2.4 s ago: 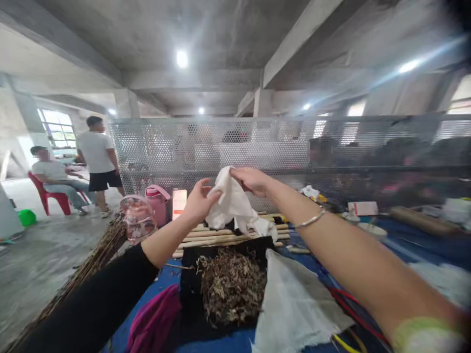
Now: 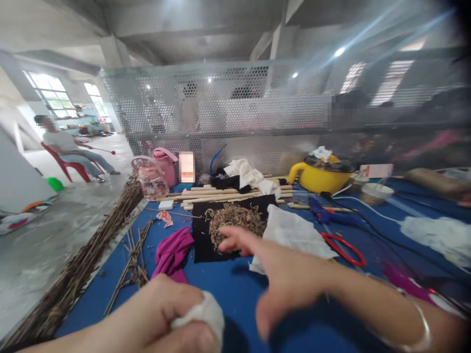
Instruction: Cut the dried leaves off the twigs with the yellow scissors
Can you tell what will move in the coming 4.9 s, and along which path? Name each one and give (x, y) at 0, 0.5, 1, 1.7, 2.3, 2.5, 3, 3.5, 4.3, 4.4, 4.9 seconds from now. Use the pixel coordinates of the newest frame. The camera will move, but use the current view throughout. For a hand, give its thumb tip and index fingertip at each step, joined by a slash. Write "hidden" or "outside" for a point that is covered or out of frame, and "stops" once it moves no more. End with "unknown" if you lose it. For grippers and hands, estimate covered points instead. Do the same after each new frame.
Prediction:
large white cloth: (202, 319) outside (287, 241) (289, 229) (285, 220) (287, 217) outside hidden outside hidden outside
magenta cloth: (174, 253) (167, 294) (170, 279) (170, 279) (170, 279) (170, 279) (170, 279) (170, 281) (215, 260) (214, 260) (236, 292)
black cloth: (228, 228) (228, 228) (228, 228) (230, 226) (230, 217) stops
left hand: outside (186, 232)/(181, 221) (201, 203)/(199, 204) (201, 200)/(204, 196) (201, 196)/(198, 192) (191, 227)/(176, 233) (155, 240)/(142, 241) (170, 257)/(163, 248) (166, 223)/(179, 223) (159, 227)/(175, 226) (189, 289)/(185, 292)
right hand: (253, 296)/(227, 239) (255, 281)/(284, 295) (267, 202)/(265, 195) (271, 195)/(272, 195) (264, 188)/(264, 179) (268, 183)/(271, 179) (293, 239)/(306, 239) outside (244, 310)/(234, 299) (251, 307)/(246, 304) (295, 302)/(297, 298)

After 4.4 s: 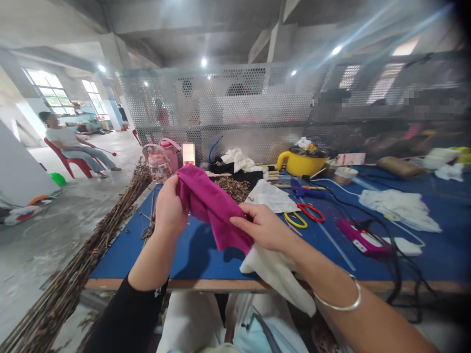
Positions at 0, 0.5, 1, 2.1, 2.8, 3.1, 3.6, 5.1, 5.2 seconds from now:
large white cloth: (277, 275) (303, 273) (296, 259) (286, 227) (299, 214) stops
small white cloth: (271, 197) (271, 197) (271, 197) (271, 197) (265, 197) (272, 203) (268, 194) (266, 188) (266, 188)
magenta cloth: (213, 206) (230, 238) (232, 227) (224, 238) (227, 258) (226, 260) (230, 261) (227, 237) (227, 237)
black cloth: (237, 184) (237, 184) (237, 184) (237, 184) (237, 184) (237, 184) (237, 184) (227, 186) (227, 186)
left hand: (179, 177)/(187, 180) (196, 228)/(193, 234) (197, 213)/(200, 215) (179, 253)/(176, 262) (191, 220)/(189, 223) (191, 212)/(189, 213) (219, 219)/(218, 219) (206, 171)/(205, 171) (205, 170)/(203, 167)
right hand: (235, 219)/(233, 223) (267, 232)/(270, 232) (268, 218)/(270, 226) (280, 248)/(277, 256) (264, 210)/(265, 212) (289, 205)/(287, 205) (262, 217)/(261, 214) (256, 168)/(256, 165) (257, 165)/(259, 160)

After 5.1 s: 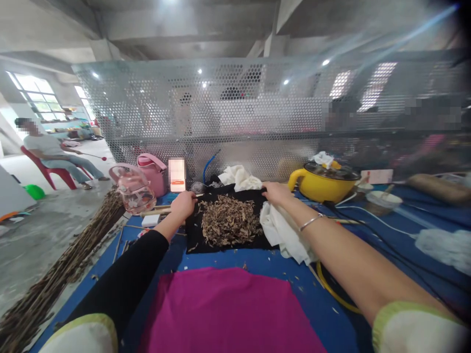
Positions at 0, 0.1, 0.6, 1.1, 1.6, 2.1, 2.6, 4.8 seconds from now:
magenta cloth: (228, 314) (228, 314) outside (244, 333) outside outside outside hidden
pile of dried leaves: (228, 221) (229, 223) (228, 261) stops
small bunch of bare twigs: (121, 245) (121, 245) (121, 245) (121, 245) (121, 245) (116, 261) (108, 281) hidden
left hand: (196, 200)/(195, 197) (195, 199)/(193, 193) (227, 311)/(230, 310) (250, 297)/(243, 290) (248, 291)/(261, 270) (162, 299)/(143, 280) (112, 309)/(111, 279) (235, 209)/(205, 166)
right hand: (263, 194)/(263, 189) (266, 192)/(267, 183) (282, 289)/(287, 283) (267, 292)/(276, 293) (268, 304)/(273, 305) (272, 284)/(274, 276) (281, 267)/(283, 269) (283, 171)/(279, 189)

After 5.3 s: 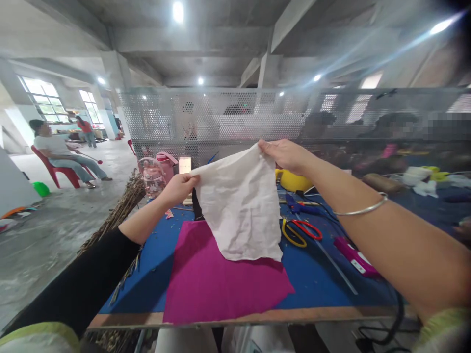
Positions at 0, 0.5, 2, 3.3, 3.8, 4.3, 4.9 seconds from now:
large white cloth: (241, 204) (220, 201) (236, 272) (231, 267) (223, 272) (233, 272) (233, 272)
left hand: (201, 179)/(199, 187) (193, 212)/(193, 219) (194, 222)/(188, 227) (193, 276)/(187, 283) (179, 236)/(173, 242) (212, 187)/(208, 187) (215, 186)/(210, 184)
right hand: (257, 144)/(258, 158) (264, 177)/(259, 180) (263, 218)/(264, 210) (285, 287)/(289, 294) (267, 274)/(261, 252) (235, 184)/(238, 184) (263, 202)/(260, 196)

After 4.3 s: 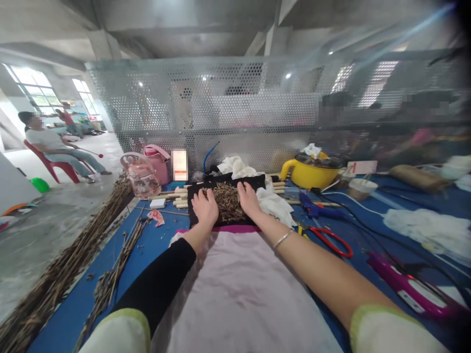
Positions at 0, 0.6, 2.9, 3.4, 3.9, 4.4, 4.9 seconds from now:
small white cloth: (276, 206) (268, 208) (272, 209) (272, 209) (272, 209) (269, 203) (266, 201)
pile of dried leaves: (227, 203) (231, 203) (235, 194) (227, 251) (226, 263) (224, 269) (224, 269)
right hand: (239, 184)/(242, 182) (272, 205)/(268, 196) (236, 197)/(228, 185) (227, 266)/(214, 240) (242, 286)/(230, 230) (272, 216)/(273, 203) (277, 206)/(269, 199)

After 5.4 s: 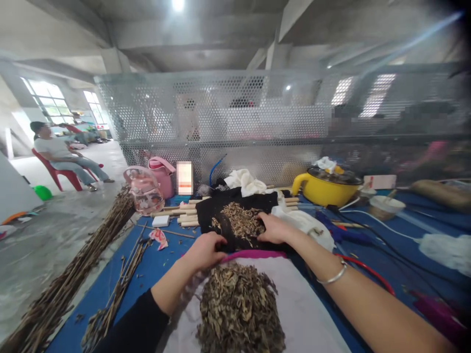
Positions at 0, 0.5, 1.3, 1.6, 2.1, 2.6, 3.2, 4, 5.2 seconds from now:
left hand: (224, 254)/(227, 245) (225, 244)/(225, 246) (224, 235)/(223, 240) (224, 236)/(222, 243) (200, 225)/(197, 223) (196, 228)/(197, 224) (218, 226)/(220, 210) (214, 216)/(210, 202) (207, 210)/(208, 207)
right hand: (257, 235)/(255, 220) (251, 232)/(252, 232) (243, 263)/(243, 247) (236, 255)/(239, 255) (214, 227)/(208, 222) (235, 219)/(230, 221) (255, 218)/(242, 207) (223, 236)/(220, 211) (223, 235)/(217, 231)

